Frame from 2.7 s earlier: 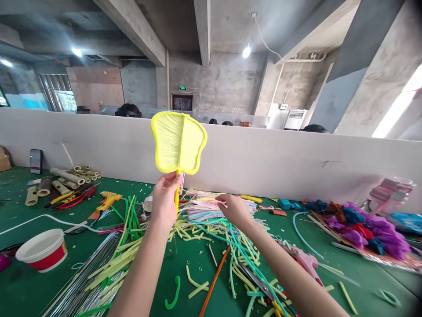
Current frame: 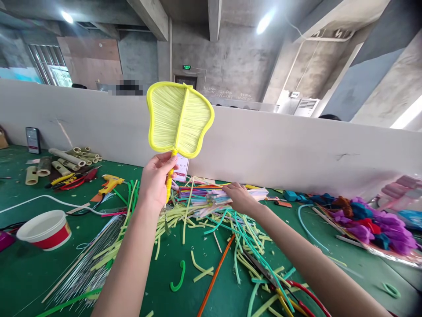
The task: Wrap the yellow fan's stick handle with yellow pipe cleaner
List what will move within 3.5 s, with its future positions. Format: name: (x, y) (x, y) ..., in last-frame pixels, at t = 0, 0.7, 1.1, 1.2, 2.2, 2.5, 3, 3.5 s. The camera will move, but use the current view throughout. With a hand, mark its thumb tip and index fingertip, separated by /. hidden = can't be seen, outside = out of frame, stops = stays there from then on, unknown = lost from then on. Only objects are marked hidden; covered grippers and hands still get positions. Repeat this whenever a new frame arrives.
yellow pipe-cleaner fan: (179, 127) (175, 127) (184, 139) (183, 136) (174, 132) (164, 118) (116, 117) (125, 111)
bundle of pastel pipe cleaners: (231, 197) (229, 183) (222, 176) (222, 176) (243, 193) (237, 186) (227, 176) (229, 174)
left hand: (181, 157)/(174, 155) (183, 158)/(174, 157) (211, 167)/(196, 166) (212, 166)/(196, 164) (213, 171)/(215, 163) (223, 180)/(219, 171) (208, 161)/(207, 155) (200, 154)/(202, 154)
right hand: (229, 203)/(221, 194) (231, 190)/(231, 183) (229, 186)/(226, 176) (230, 185)/(226, 175) (241, 186)/(245, 184) (233, 185)/(239, 180) (228, 189)/(233, 180) (234, 189)/(235, 178)

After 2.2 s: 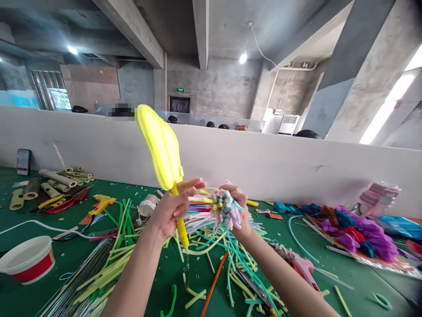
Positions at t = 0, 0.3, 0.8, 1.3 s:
yellow pipe-cleaner fan: (163, 157) (154, 147) (114, 149) (122, 144)
bundle of pastel pipe cleaners: (226, 208) (223, 201) (214, 192) (216, 191)
left hand: (196, 189)/(198, 181) (204, 197)/(202, 189) (191, 181)/(192, 176) (185, 175)/(188, 174)
right hand: (225, 201)/(228, 199) (218, 201)/(222, 196) (215, 205)/(218, 196) (220, 204)/(220, 194)

